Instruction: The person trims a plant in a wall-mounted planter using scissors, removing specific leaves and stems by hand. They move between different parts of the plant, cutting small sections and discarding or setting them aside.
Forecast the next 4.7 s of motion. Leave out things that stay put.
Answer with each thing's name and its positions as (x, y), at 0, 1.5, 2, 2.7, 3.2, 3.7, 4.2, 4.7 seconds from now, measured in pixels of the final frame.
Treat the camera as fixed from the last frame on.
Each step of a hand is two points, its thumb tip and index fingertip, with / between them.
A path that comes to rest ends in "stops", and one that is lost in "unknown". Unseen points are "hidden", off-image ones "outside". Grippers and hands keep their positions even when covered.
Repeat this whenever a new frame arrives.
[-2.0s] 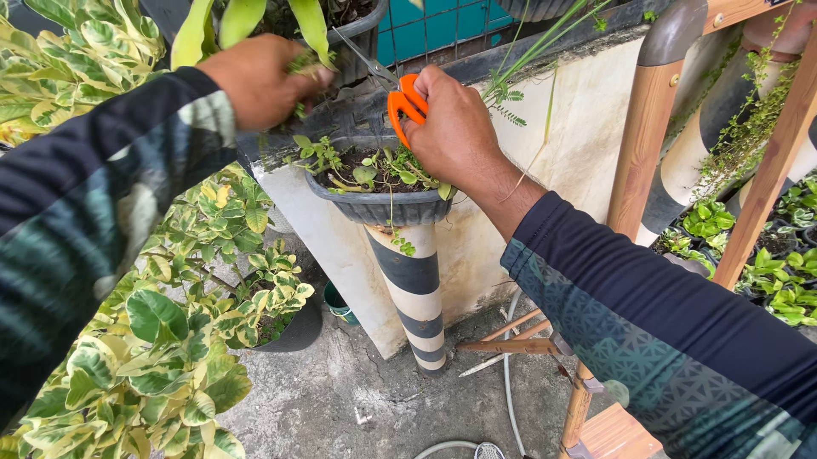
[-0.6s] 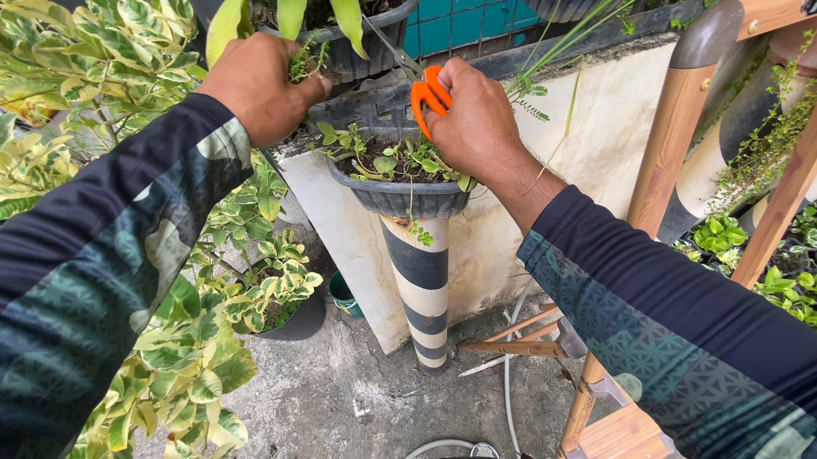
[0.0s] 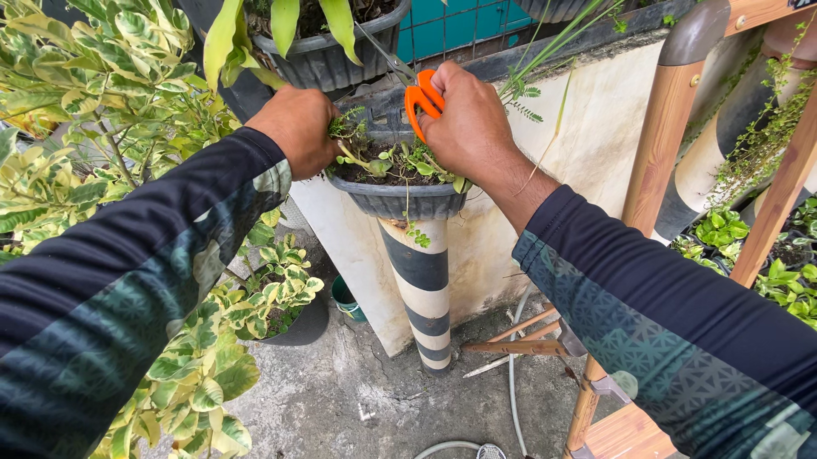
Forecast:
orange-handled scissors: (412, 82) (413, 83) (417, 83) (413, 76) (423, 72) (541, 110) (509, 134) (511, 138)
clump of weeds with soil: (345, 128) (344, 132) (360, 131) (321, 302) hidden hidden hidden hidden
left hand: (339, 148)/(334, 135) (357, 153)/(342, 147) (373, 163)/(362, 151) (303, 277)/(323, 279) (261, 424)/(267, 421) (311, 127)/(320, 114) (432, 152)/(431, 149) (428, 133)/(423, 135)
right hand: (428, 120)/(441, 97) (427, 120)/(443, 103) (430, 116)/(442, 101) (384, 97)/(403, 84) (396, 98)/(409, 87) (527, 106)/(497, 139) (474, 155)/(493, 164) (473, 160)/(489, 158)

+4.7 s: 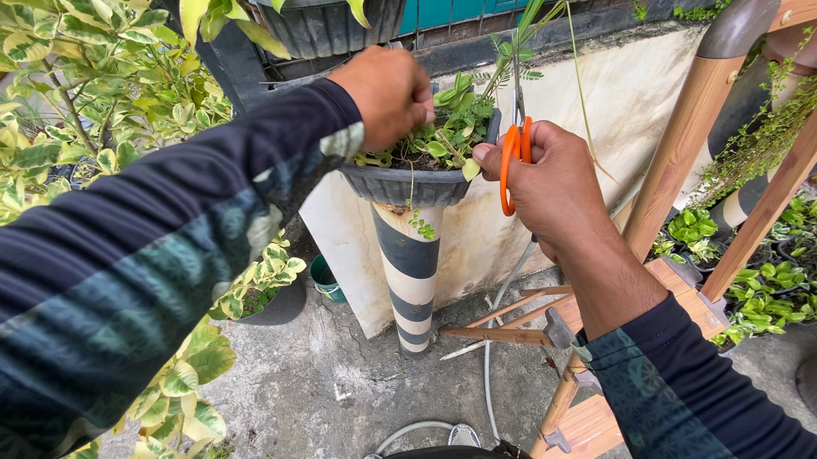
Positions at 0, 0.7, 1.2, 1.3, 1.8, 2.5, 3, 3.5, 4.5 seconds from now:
orange-handled scissors: (520, 125) (516, 118) (511, 120) (511, 120) (510, 121) (508, 122) (506, 122) (514, 106) (509, 107)
left hand: (427, 114)/(420, 116) (411, 138)/(409, 133) (408, 139)/(401, 134) (409, 148)/(409, 143) (406, 144)/(401, 143) (401, 89)/(397, 107) (382, 61)/(392, 81) (426, 142)/(412, 134) (428, 131)/(425, 123)
right hand: (478, 148)/(493, 146) (479, 146)/(492, 145) (475, 150)/(491, 146) (474, 149)/(490, 146) (473, 151)/(489, 145) (472, 153)/(490, 153) (471, 155)/(493, 155) (478, 123)/(491, 128) (476, 135)/(492, 131)

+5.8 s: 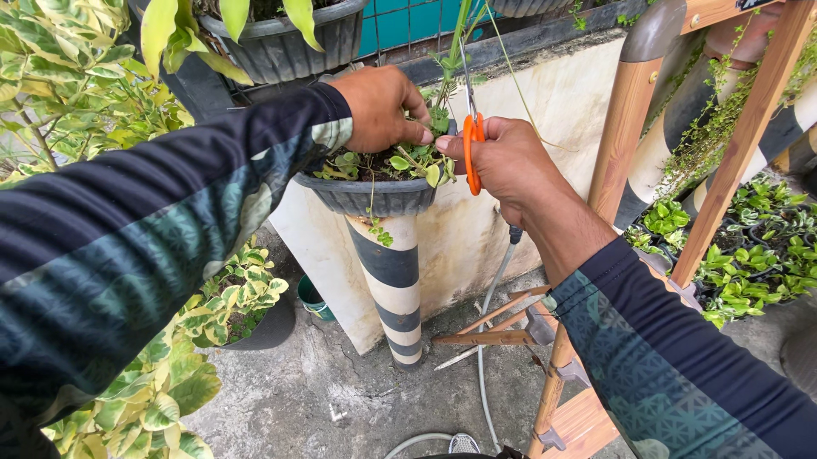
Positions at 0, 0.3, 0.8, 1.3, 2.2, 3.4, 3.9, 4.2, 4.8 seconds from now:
orange-handled scissors: (474, 120) (473, 120) (470, 120) (471, 120) (468, 117) (455, 116) (443, 113) (457, 119) (460, 114)
left hand: (428, 140)/(416, 128) (418, 126)/(411, 127) (416, 150)/(417, 132) (422, 142)/(418, 146) (424, 137)/(421, 132) (174, 261)/(179, 273) (251, 386)/(227, 416) (273, 232)/(277, 212) (399, 166)/(396, 152)
right hand: (441, 140)/(452, 144) (440, 140)/(451, 145) (440, 141)/(450, 147) (439, 139)/(450, 146) (438, 136)/(451, 146) (427, 142)/(440, 151) (421, 141)/(432, 148) (435, 138)/(438, 142) (432, 133)/(438, 146)

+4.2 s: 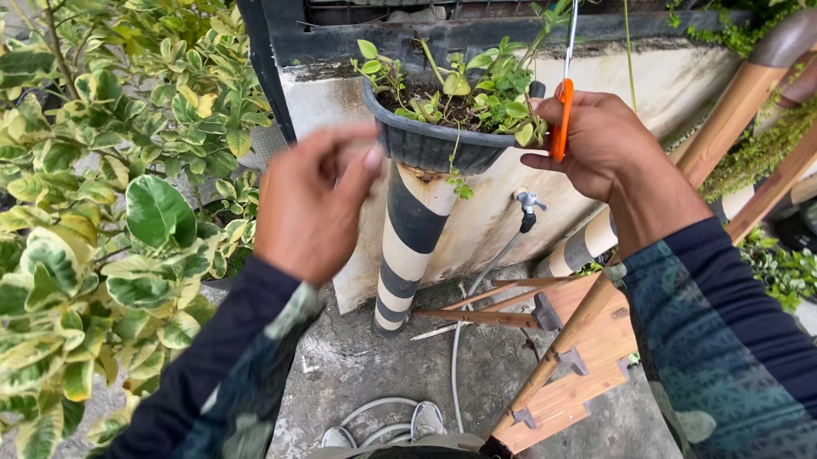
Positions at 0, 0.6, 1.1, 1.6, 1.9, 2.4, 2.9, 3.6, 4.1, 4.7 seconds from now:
left hand: (368, 165)/(369, 145) (496, 123)/(494, 108) (505, 117)/(489, 117) (506, 88)/(485, 93) (502, 88)/(487, 91) (514, 121)/(502, 119) (519, 56)/(503, 62) (250, 292)/(239, 289) (419, 87)/(408, 81) (407, 45)/(386, 57)

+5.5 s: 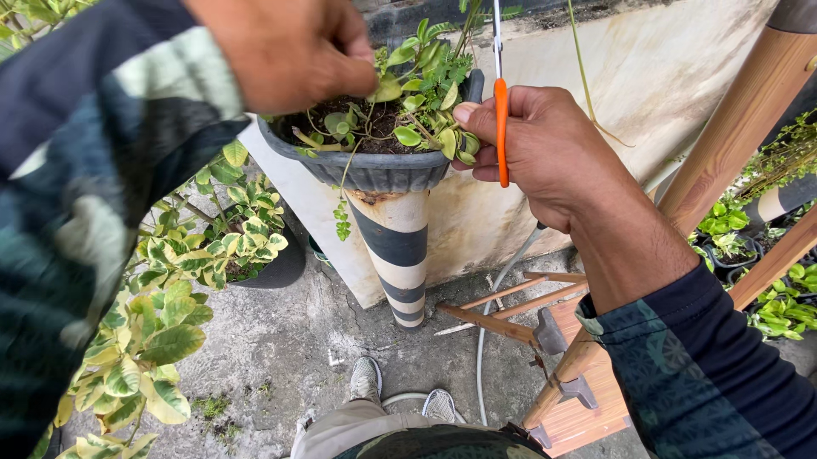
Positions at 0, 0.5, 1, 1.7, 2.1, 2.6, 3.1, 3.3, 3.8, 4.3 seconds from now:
orange-handled scissors: (500, 84) (500, 86) (517, 91) (514, 95) (510, 96) (512, 96) (512, 98) (509, 98) (509, 99) (501, 98)
leafy stem cutting: (453, 140) (453, 140) (453, 140) (453, 140) (453, 140) (440, 121) (436, 116) (428, 112) (352, 67) (244, 37)
left hand: (376, 84)/(351, 85) (188, 304)/(178, 304) (422, 72)/(419, 62) (423, 107)/(408, 106) (425, 140)/(418, 119) (428, 118)/(424, 118) (397, 122)/(403, 115) (385, 106)/(393, 108) (325, 26)/(342, 39) (190, 8)/(221, 24)
right hand: (458, 109)/(457, 126) (457, 115)/(462, 134) (473, 112)/(475, 134) (471, 116)/(471, 137) (466, 117)/(471, 141) (469, 117)/(462, 136) (469, 117)/(461, 137) (469, 117)/(463, 138) (468, 119)/(465, 148) (463, 120)/(462, 151)

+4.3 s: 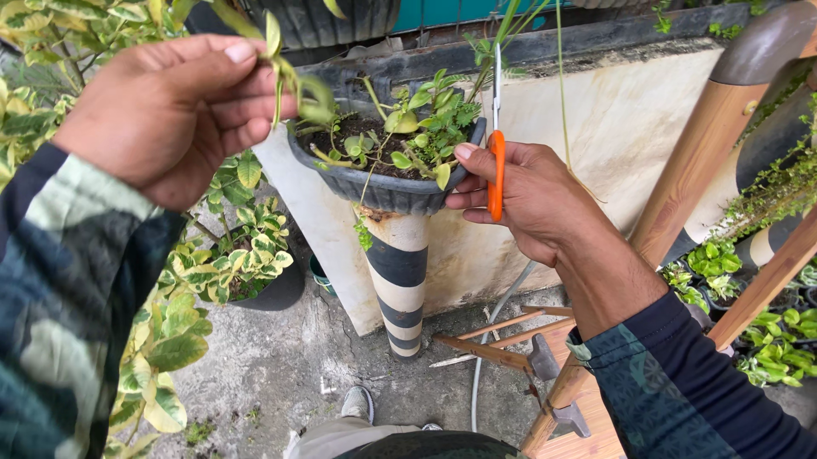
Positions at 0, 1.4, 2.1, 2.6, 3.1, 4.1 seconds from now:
left hand: (244, 50)/(267, 63) (390, 145)/(412, 144) (424, 137)/(415, 137) (412, 110)/(404, 104) (398, 147)/(410, 142) (430, 116)/(419, 117)

